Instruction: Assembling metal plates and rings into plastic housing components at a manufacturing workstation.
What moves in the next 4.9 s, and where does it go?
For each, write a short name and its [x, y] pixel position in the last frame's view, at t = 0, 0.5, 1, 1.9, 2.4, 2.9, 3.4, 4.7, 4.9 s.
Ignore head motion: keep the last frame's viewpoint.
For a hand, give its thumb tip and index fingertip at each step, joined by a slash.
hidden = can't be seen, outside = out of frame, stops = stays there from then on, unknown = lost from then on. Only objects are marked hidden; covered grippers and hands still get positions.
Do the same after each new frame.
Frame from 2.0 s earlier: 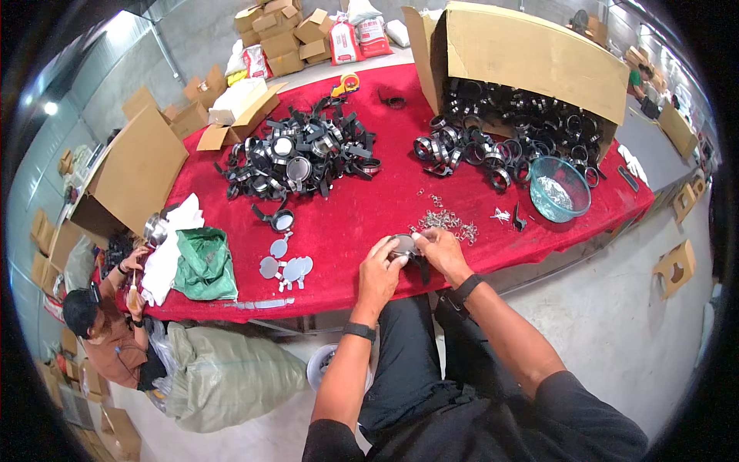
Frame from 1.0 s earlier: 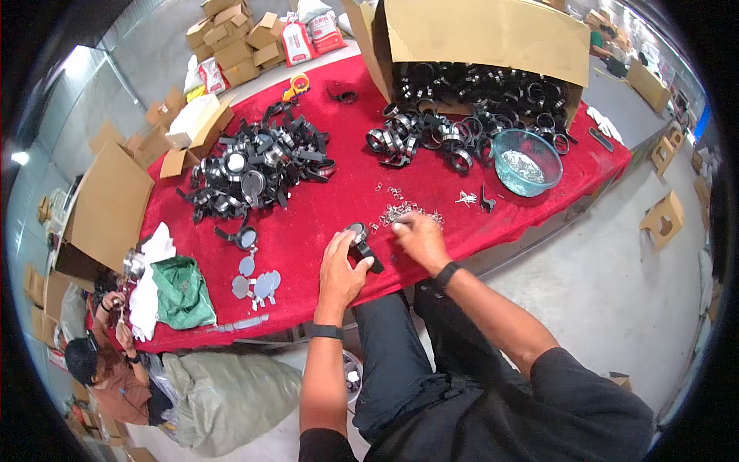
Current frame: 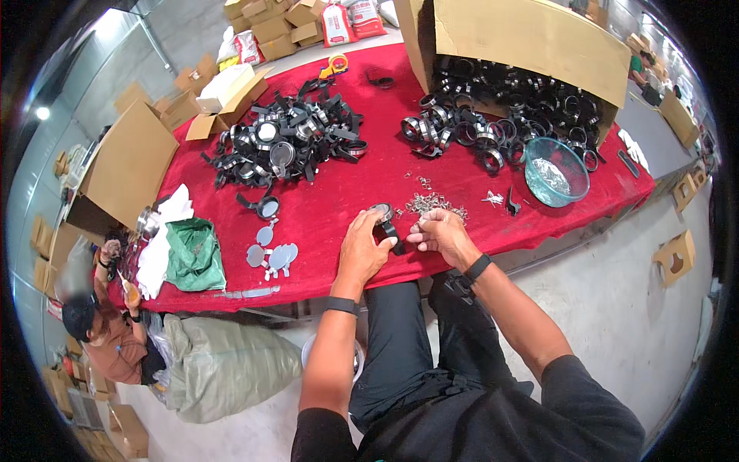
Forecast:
left hand: [391, 241]/[379, 213] [387, 235]/[381, 213] [381, 224]/[383, 211] [382, 224]/[380, 212] [381, 226]/[379, 214] stops
right hand: [420, 221]/[416, 220] [403, 223]/[398, 215] [400, 225]/[390, 216] [431, 231]/[428, 221] [504, 210]/[501, 203] [487, 196]/[488, 196] [486, 195]/[487, 196] [388, 218]/[386, 222] [388, 218]/[385, 224]

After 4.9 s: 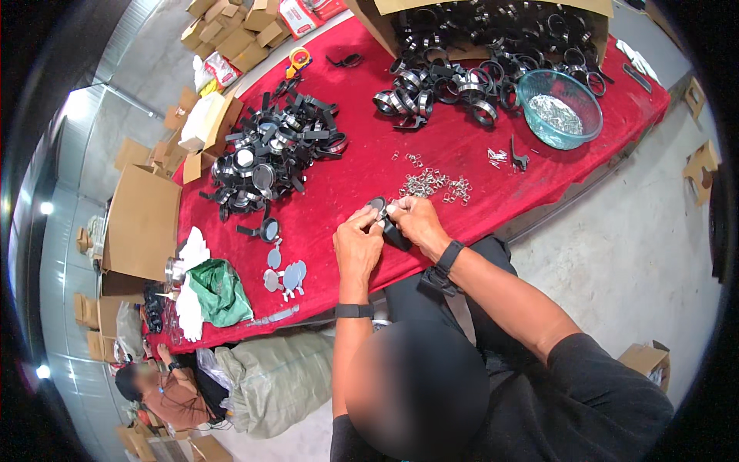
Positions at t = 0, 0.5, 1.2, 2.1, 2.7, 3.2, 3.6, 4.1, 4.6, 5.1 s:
black plastic handle tool: [518, 158] [518, 158] [518, 158] [518, 158] [518, 158] [518, 158] [518, 158] [518, 158] [480, 167] [438, 177]
left hand: [377, 223]/[371, 211] [376, 225]/[370, 211] [373, 224]/[369, 210] [375, 227]/[372, 211] [375, 224]/[371, 210] [382, 221]/[377, 209] [381, 222]/[376, 208] [383, 221]/[377, 208] [394, 231]/[379, 210] [408, 229]/[388, 207]
right hand: [387, 208]/[387, 213] [385, 209]/[389, 215] [381, 213]/[384, 217] [394, 219]/[390, 215] [388, 226]/[385, 217] [389, 210]/[392, 214] [394, 209]/[394, 208] [402, 227]/[390, 219] [500, 144]/[511, 137] [451, 185]/[449, 176]

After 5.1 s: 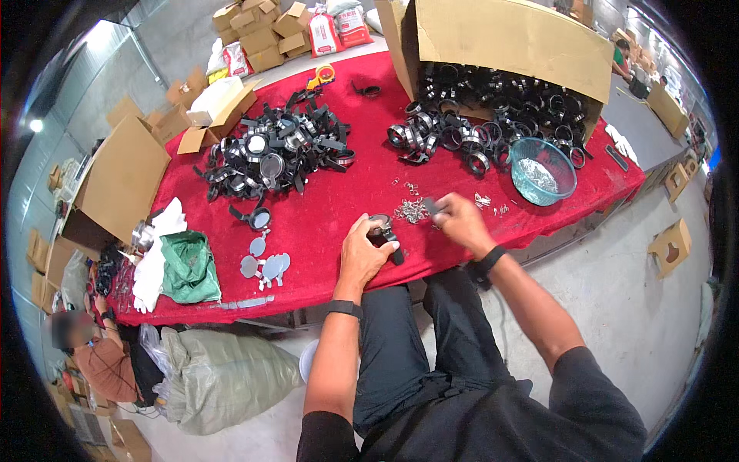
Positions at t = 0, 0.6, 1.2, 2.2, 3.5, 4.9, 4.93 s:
black ring housing with handle: [385, 234] [387, 236] [384, 235] [382, 242] [386, 236] [362, 245] [362, 245]
round metal plate with tab: [378, 222] [378, 222] [378, 220] [376, 227] [381, 219] [358, 235] [358, 236]
black plastic handle tool: [431, 207] [394, 224] [389, 220] [477, 189] hidden hidden hidden
left hand: [394, 246]/[380, 223] [397, 244]/[382, 223] [393, 237]/[385, 221] [390, 256]/[371, 229] [392, 239]/[391, 217] [368, 255]/[357, 237] [366, 253]/[356, 238]
right hand: [438, 216]/[439, 209] [398, 239]/[401, 223] [390, 230]/[400, 221] [477, 197]/[478, 192] [392, 232]/[402, 231] [479, 197]/[482, 198] [480, 198]/[483, 199]

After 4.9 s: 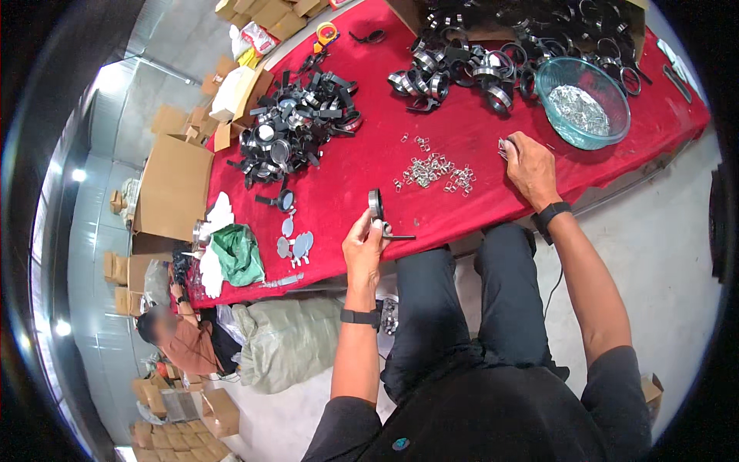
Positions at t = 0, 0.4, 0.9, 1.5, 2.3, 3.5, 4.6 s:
black ring housing with handle: [379, 215] [373, 190] hidden hidden hidden hidden hidden
round metal plate with tab: [373, 206] [362, 181] hidden hidden hidden hidden hidden
black ring housing with handle: hidden hidden [398, 86] [443, 91] [427, 79] [392, 194] [386, 197]
left hand: [382, 224]/[373, 208] [352, 194]/[357, 186] [380, 111]/[358, 100] [460, 105]/[430, 71] [438, 76]/[427, 60] [382, 181]/[367, 170] [312, 262]/[307, 254]
right hand: [506, 144]/[511, 144] [504, 147]/[511, 149] [503, 151]/[508, 152] [502, 150]/[508, 152] [503, 150]/[508, 147] [420, 218]/[405, 200] [403, 222]/[410, 209]

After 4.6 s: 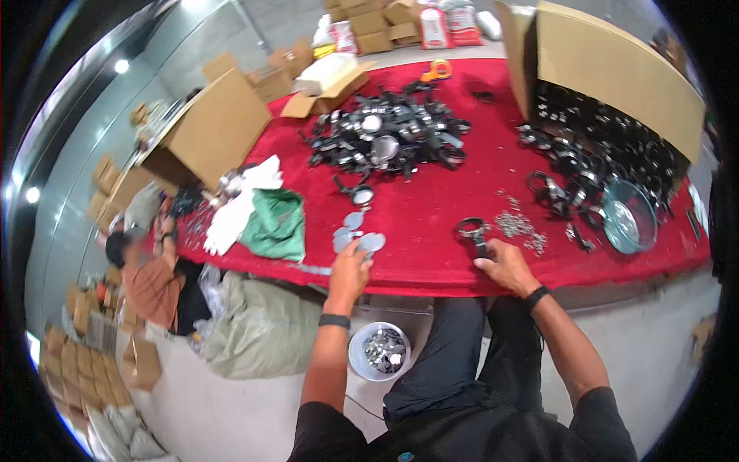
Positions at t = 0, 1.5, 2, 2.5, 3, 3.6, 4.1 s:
round metal plate with tab: hidden hidden [362, 215] [381, 217] [403, 220] [501, 263] [495, 258]
round metal plate with tab: hidden hidden [379, 232] [406, 245] stops
left hand: [368, 264]/[364, 254] [356, 217]/[356, 217] [366, 217]/[365, 205] [351, 213]/[354, 196] [382, 218]/[380, 200] [489, 283]/[502, 260] [487, 294]/[487, 259]
right hand: [478, 261]/[485, 253] [505, 251]/[508, 243] [505, 254]/[508, 247] [507, 258]/[508, 251] [483, 264]/[483, 258] [497, 265]/[494, 272] [494, 276]/[494, 270]

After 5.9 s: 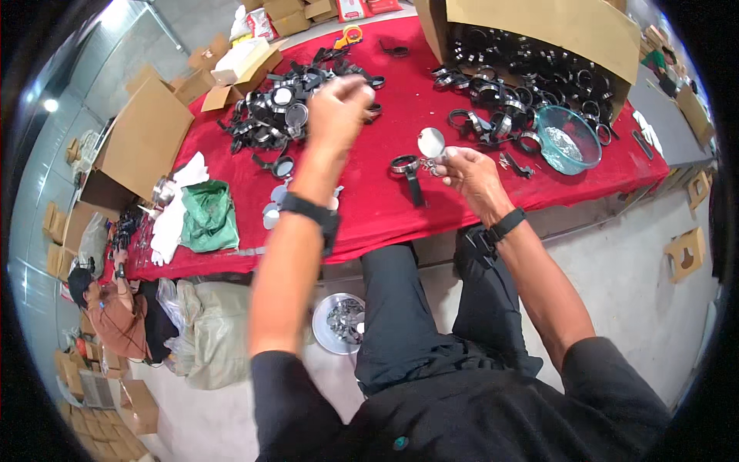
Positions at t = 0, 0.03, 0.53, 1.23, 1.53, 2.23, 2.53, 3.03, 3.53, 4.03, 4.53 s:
round metal plate with tab: [431, 142] [437, 143] [441, 151] [489, 171] [486, 178] [480, 188] [488, 191] [478, 200] [470, 211] [467, 190] [450, 179]
left hand: [371, 90]/[367, 81] [386, 101]/[381, 93] [383, 199]/[384, 190] [406, 455]/[390, 438] [417, 449]/[424, 448] [426, 437]/[434, 435] [395, 430]/[428, 428] [395, 425]/[417, 420] [414, 454]/[421, 452] [319, 341]/[326, 343] [403, 167]/[396, 156]
right hand: [453, 152]/[446, 155] [453, 148]/[445, 153] [458, 154]/[454, 152] [511, 179]/[505, 168] [506, 184]/[501, 175] [501, 194]/[495, 185] [507, 195]/[501, 187] [497, 203]/[492, 195] [488, 214]/[482, 208] [486, 197]/[482, 190] [460, 178]/[459, 174]

